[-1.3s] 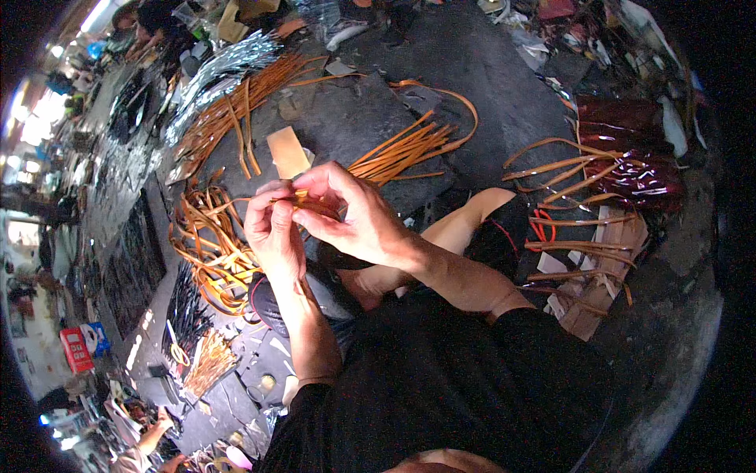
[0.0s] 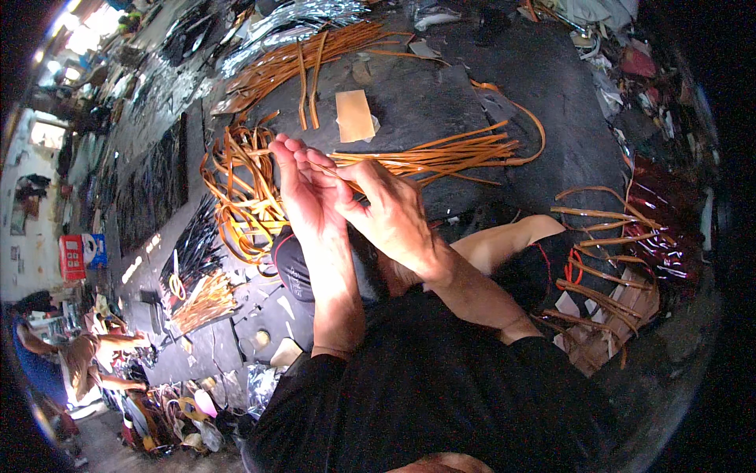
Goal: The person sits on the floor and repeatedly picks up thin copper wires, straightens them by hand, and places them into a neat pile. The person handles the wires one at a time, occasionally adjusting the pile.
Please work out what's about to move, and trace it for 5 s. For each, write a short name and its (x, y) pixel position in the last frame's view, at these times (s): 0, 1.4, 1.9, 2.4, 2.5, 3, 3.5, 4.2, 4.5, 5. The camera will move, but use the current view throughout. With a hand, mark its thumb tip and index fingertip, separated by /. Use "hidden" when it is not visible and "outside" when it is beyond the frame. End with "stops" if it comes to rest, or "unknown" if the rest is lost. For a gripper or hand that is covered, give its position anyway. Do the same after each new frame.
thin copper-colored strip: (334, 173) (324, 178) (326, 190) (336, 196) (336, 197) (334, 171) (306, 134) (341, 150) (330, 146) (327, 147)
left hand: (269, 157)/(277, 140) (220, 135)/(227, 131) (211, 138)/(212, 139) (210, 139)/(208, 138) (208, 141)/(204, 140) (183, 115)/(193, 109) (160, 103)/(204, 40) (366, 169)/(364, 148) (357, 163)/(359, 150) (342, 160)/(343, 157)
right hand: (341, 193)/(345, 177) (385, 216)/(385, 205) (411, 237)/(411, 228) (431, 248)/(435, 239) (434, 250)/(440, 240) (461, 232)/(466, 211) (360, 178)/(364, 163) (394, 183)/(394, 170) (395, 173)/(400, 166) (383, 174)/(389, 166)

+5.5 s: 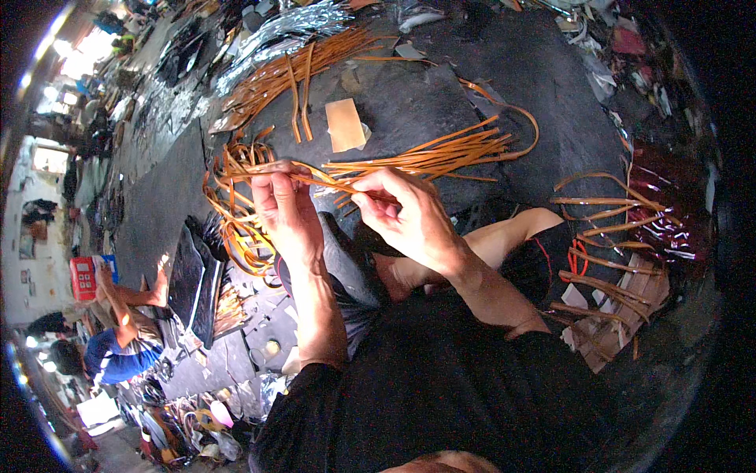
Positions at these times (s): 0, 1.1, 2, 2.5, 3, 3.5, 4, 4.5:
thin copper-colored strip: (535, 125) hidden (480, 96) (553, 156) (436, 152) (411, 173) (378, 162) (340, 165)
left hand: (274, 178)/(281, 174) (301, 199)/(306, 195) (452, 83)/(477, 109) (494, 85)/(486, 79) (415, 152)/(417, 151) (375, 161)/(384, 154) (294, 128)/(311, 120) (219, 125)/(232, 122)
right hand: (358, 205)/(361, 193) (515, 127)/(517, 120) (502, 88)/(503, 92) (572, 169)/(567, 170) (430, 163)/(437, 144) (404, 179)/(410, 166) (396, 181)/(405, 174) (412, 209)/(415, 197)

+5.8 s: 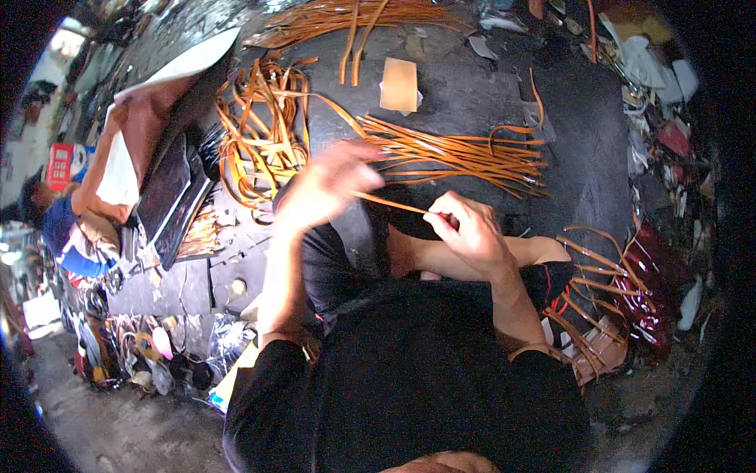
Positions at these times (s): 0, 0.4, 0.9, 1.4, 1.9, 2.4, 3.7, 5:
thin copper-colored strip: (376, 200) (405, 188) (491, 169) hidden hidden hidden hidden hidden
thin copper-colored strip: (541, 118) (541, 118) (541, 118) (536, 115) (560, 122) (531, 166) (447, 138) (365, 156)
left hand: (319, 161)/(311, 142) (431, 197)/(428, 191) (378, 157)/(374, 140) (432, 170)/(433, 154) (572, 112)/(571, 116) (532, 151)/(523, 148) (399, 100)/(410, 95) (207, 96)/(214, 93)
right hand: (435, 217)/(442, 214) (483, 198)/(487, 196) (594, 187)/(598, 182) (502, 117)/(496, 114) (569, 136)/(580, 129) (529, 192)/(555, 159) (447, 156)/(463, 148) (468, 219)/(476, 215)

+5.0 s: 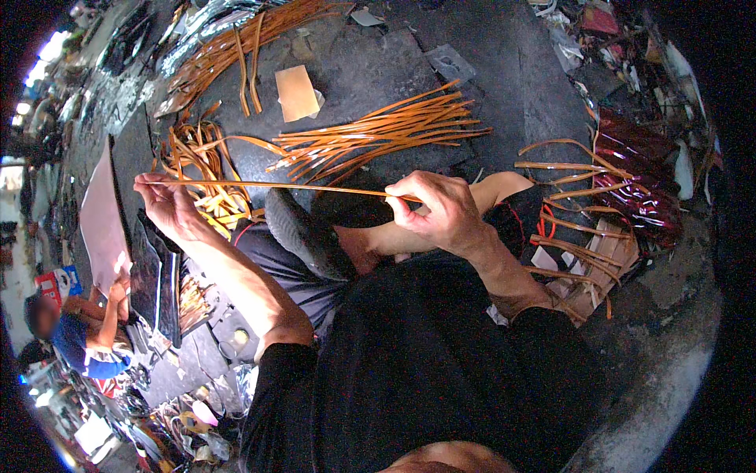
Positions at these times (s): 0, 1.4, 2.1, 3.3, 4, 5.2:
thin copper-colored strip: (254, 63) (254, 63) (259, 39) (359, 99) (296, 141) (262, 197)
left hand: (134, 188)/(138, 182) (250, 102)/(250, 99) (259, 63)/(253, 72) (336, 105)/(342, 87) (193, 129)/(208, 115) (115, 209)/(122, 199)
right hand: (395, 201)/(398, 194) (468, 117)/(469, 102) (450, 127)/(452, 118) (358, 110)/(362, 91) (352, 158)/(357, 143) (404, 204)/(405, 196)

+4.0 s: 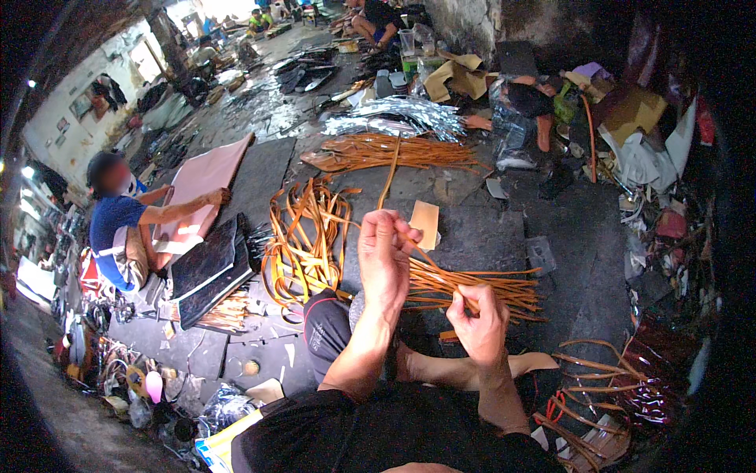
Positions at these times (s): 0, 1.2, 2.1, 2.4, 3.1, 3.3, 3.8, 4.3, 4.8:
thin copper-colored strip: (435, 268) (384, 288) (415, 300) (456, 304) hidden hidden hidden hidden hidden
thin copper-colored strip: (390, 176) (390, 176) (390, 176) (390, 176) (390, 176) (385, 177) (465, 165) (487, 270) (471, 248)
left hand: (383, 218)/(394, 216) (254, 204)/(265, 203) (407, 273)/(406, 260) (437, 301)/(436, 304) (378, 229)/(374, 225) (377, 213)/(364, 213) (462, 166)/(464, 164) (482, 264)/(480, 260) (459, 240)/(465, 237)
right hand: (456, 297)/(465, 289) (467, 343)/(472, 337) (467, 319)/(473, 317) (508, 314)/(508, 314) (553, 306)/(558, 296) (540, 306)/(544, 295) (536, 304)/(539, 295) (482, 278)/(491, 265) (469, 258)/(476, 249)

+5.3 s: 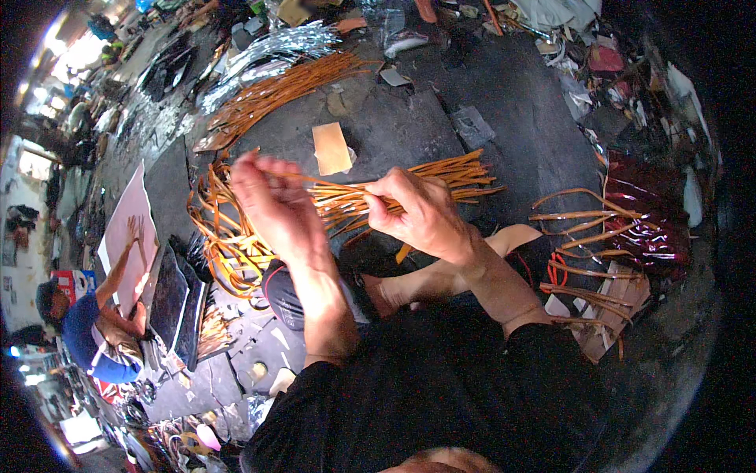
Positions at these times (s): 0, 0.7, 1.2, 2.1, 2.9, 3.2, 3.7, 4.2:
thin copper-colored strip: (337, 184) (327, 208) (331, 219) (316, 255) (384, 199) (388, 201) hidden hidden
left hand: (236, 173)/(247, 158) (169, 203)/(176, 197) (171, 206)/(182, 203) (292, 242)/(282, 227) (289, 233)/(287, 229) (294, 232)/(294, 235) (390, 221)/(371, 170) (386, 220)/(380, 176)
right hand: (372, 206)/(374, 193) (420, 232)/(419, 222) (433, 244)/(434, 239) (398, 245)/(399, 241) (506, 177)/(501, 172) (512, 176)/(507, 168) (428, 204)/(413, 156) (434, 199)/(422, 166)

